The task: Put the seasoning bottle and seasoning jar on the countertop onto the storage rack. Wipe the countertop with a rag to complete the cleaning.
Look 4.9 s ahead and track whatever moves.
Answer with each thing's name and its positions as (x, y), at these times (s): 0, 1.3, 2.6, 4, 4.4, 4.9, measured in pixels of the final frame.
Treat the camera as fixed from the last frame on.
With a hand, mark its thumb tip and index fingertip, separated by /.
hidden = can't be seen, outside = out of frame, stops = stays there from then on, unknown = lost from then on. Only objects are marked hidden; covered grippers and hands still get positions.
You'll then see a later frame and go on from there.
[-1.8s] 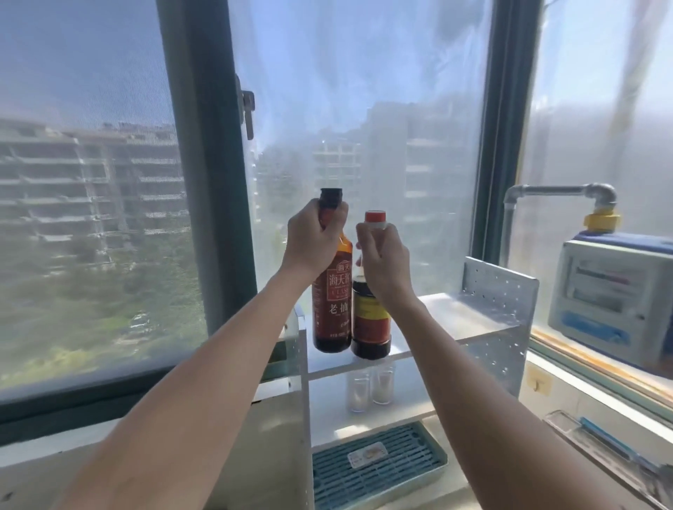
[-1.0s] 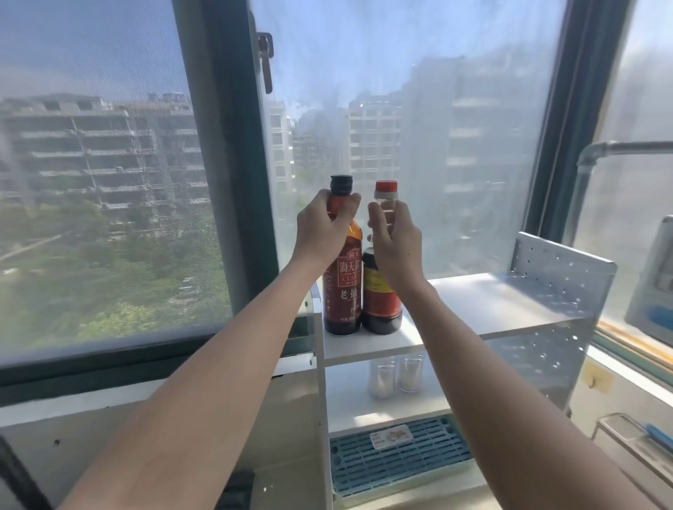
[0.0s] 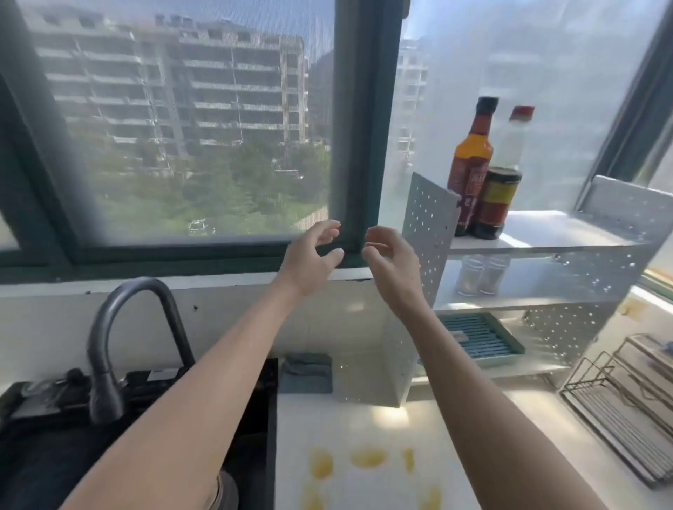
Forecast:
blue-gray rag: (306, 373) (303, 368) outside outside outside outside
left hand: (341, 254)/(339, 227) (285, 388)/(287, 385) outside outside outside outside
right hand: (368, 253)/(365, 235) (312, 364)/(310, 365) outside outside outside outside

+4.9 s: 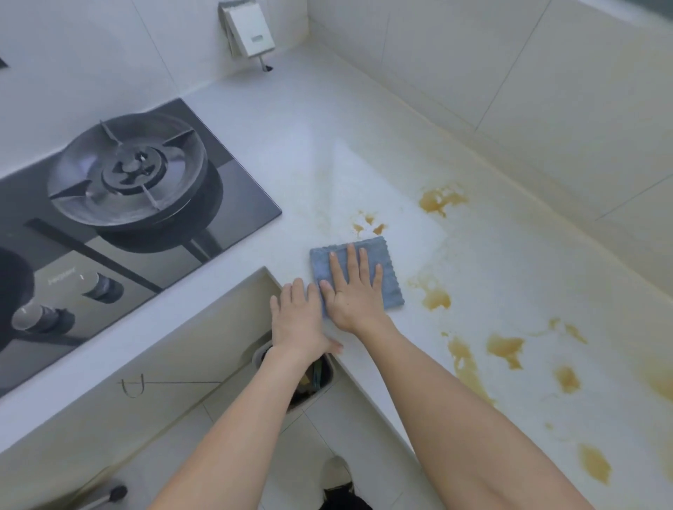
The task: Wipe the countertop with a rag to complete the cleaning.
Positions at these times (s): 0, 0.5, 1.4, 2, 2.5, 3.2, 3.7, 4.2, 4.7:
blue-gray rag: (355, 276) (433, 294) (331, 223) (387, 223) (456, 184) (449, 271) (440, 396) (493, 381) (521, 273)
left hand: (344, 346)/(311, 288) (373, 304)/(350, 255) (343, 273)/(290, 235) (350, 272)/(327, 223) (429, 244)/(402, 190) (384, 261)/(400, 246) (393, 350)/(415, 327) (440, 326)/(450, 301) (456, 263)/(465, 242)
right hand: (325, 278)/(337, 250) (401, 288)/(415, 262) (304, 231)/(301, 209) (358, 225)/(363, 202) (431, 177)/(440, 160) (420, 257)/(441, 237) (409, 371)/(439, 350) (466, 348)/(496, 336) (495, 253)/(517, 239)

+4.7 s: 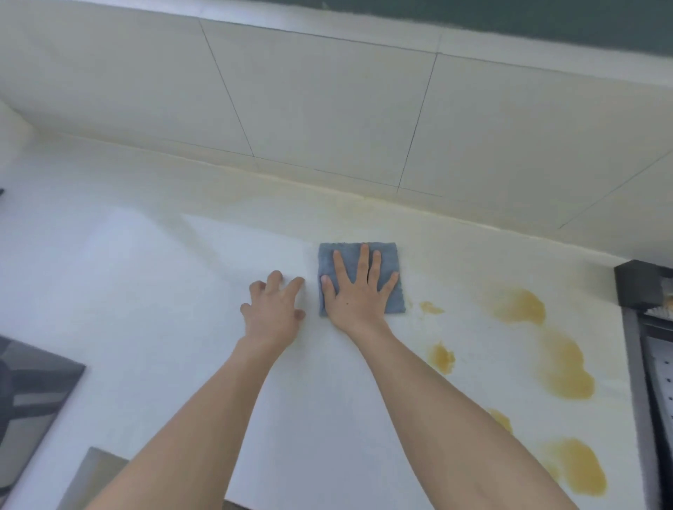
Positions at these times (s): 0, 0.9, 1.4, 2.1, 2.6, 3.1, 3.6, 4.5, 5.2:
blue-gray rag: (361, 279) (436, 286) (440, 452) (517, 494) (498, 323) (551, 284) (574, 372) outside outside
left hand: (299, 307)/(298, 279) (355, 299)/(363, 270) (357, 447)/(374, 414) (428, 445)/(453, 409) (446, 318)/(447, 297) (450, 304)/(461, 274) (496, 382)/(521, 360) outside outside
right hand: (328, 275)/(342, 248) (402, 281)/(418, 254) (398, 443)/(420, 401) (475, 473)/(501, 436) (466, 315)/(481, 288) (520, 273)/(535, 250) (538, 360)/(552, 331) outside outside

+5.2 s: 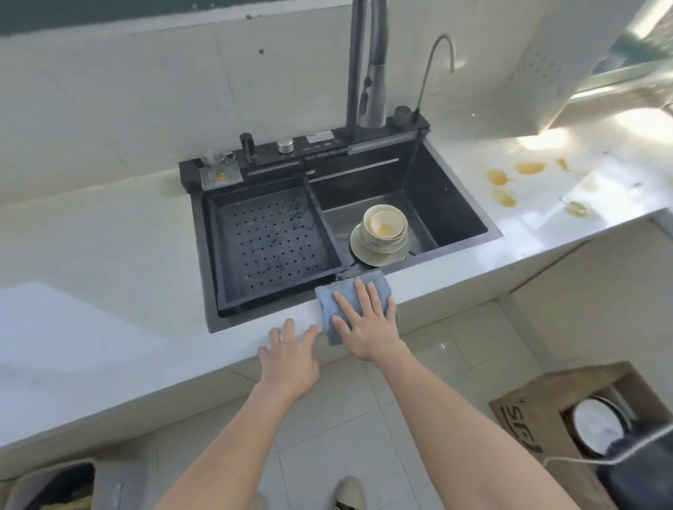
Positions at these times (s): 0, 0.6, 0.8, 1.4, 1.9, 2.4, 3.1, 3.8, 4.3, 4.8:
blue-gray rag: (355, 305) (476, 261) (505, 248) (501, 178) (537, 157) (522, 145) (558, 214) (583, 174) (590, 148) (614, 160)
left hand: (309, 356)/(315, 323) (434, 279)/(437, 261) (469, 258)/(462, 239) (492, 208)/(465, 178) (524, 183)/(495, 157) (516, 187)/(491, 154) (501, 188)/(500, 175) (551, 181)/(541, 152) (573, 145)/(568, 139) (572, 167)/(574, 156)
right hand: (338, 314)/(339, 288) (460, 257)/(464, 242) (487, 240)/(493, 226) (483, 174)/(484, 160) (523, 149)/(526, 140) (507, 141)/(506, 131) (539, 205)/(541, 197) (564, 169)/(569, 157) (576, 139)/(577, 133) (596, 152)/(604, 145)

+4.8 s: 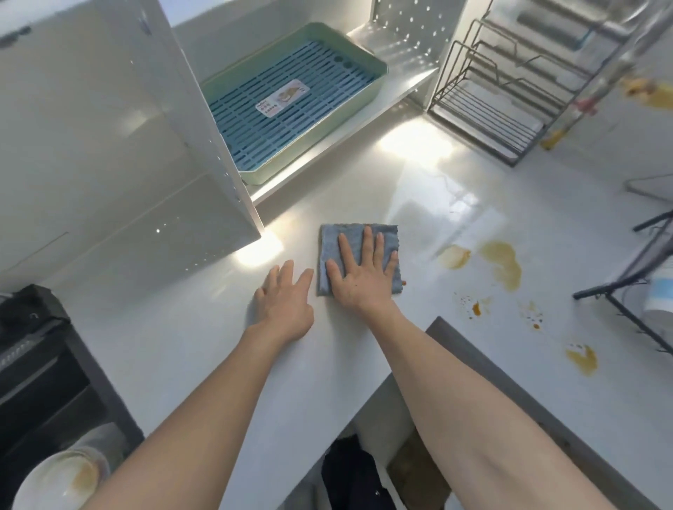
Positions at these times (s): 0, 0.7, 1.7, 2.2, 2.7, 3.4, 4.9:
blue-gray rag: (360, 259) (414, 284) (484, 278) (523, 316) (590, 355) (598, 376) (127, 373)
left hand: (301, 301)/(307, 268) (384, 330)/(373, 254) (428, 282)/(426, 252) (462, 329)/(465, 299) (513, 332)/(520, 308) (573, 387)/(576, 353) (73, 395)/(76, 370)
right hand: (330, 259)/(345, 232) (387, 275)/(404, 250) (456, 272)/(472, 246) (496, 301)/(517, 281) (564, 341)/(585, 318) (614, 400)/(632, 374) (151, 353)/(158, 326)

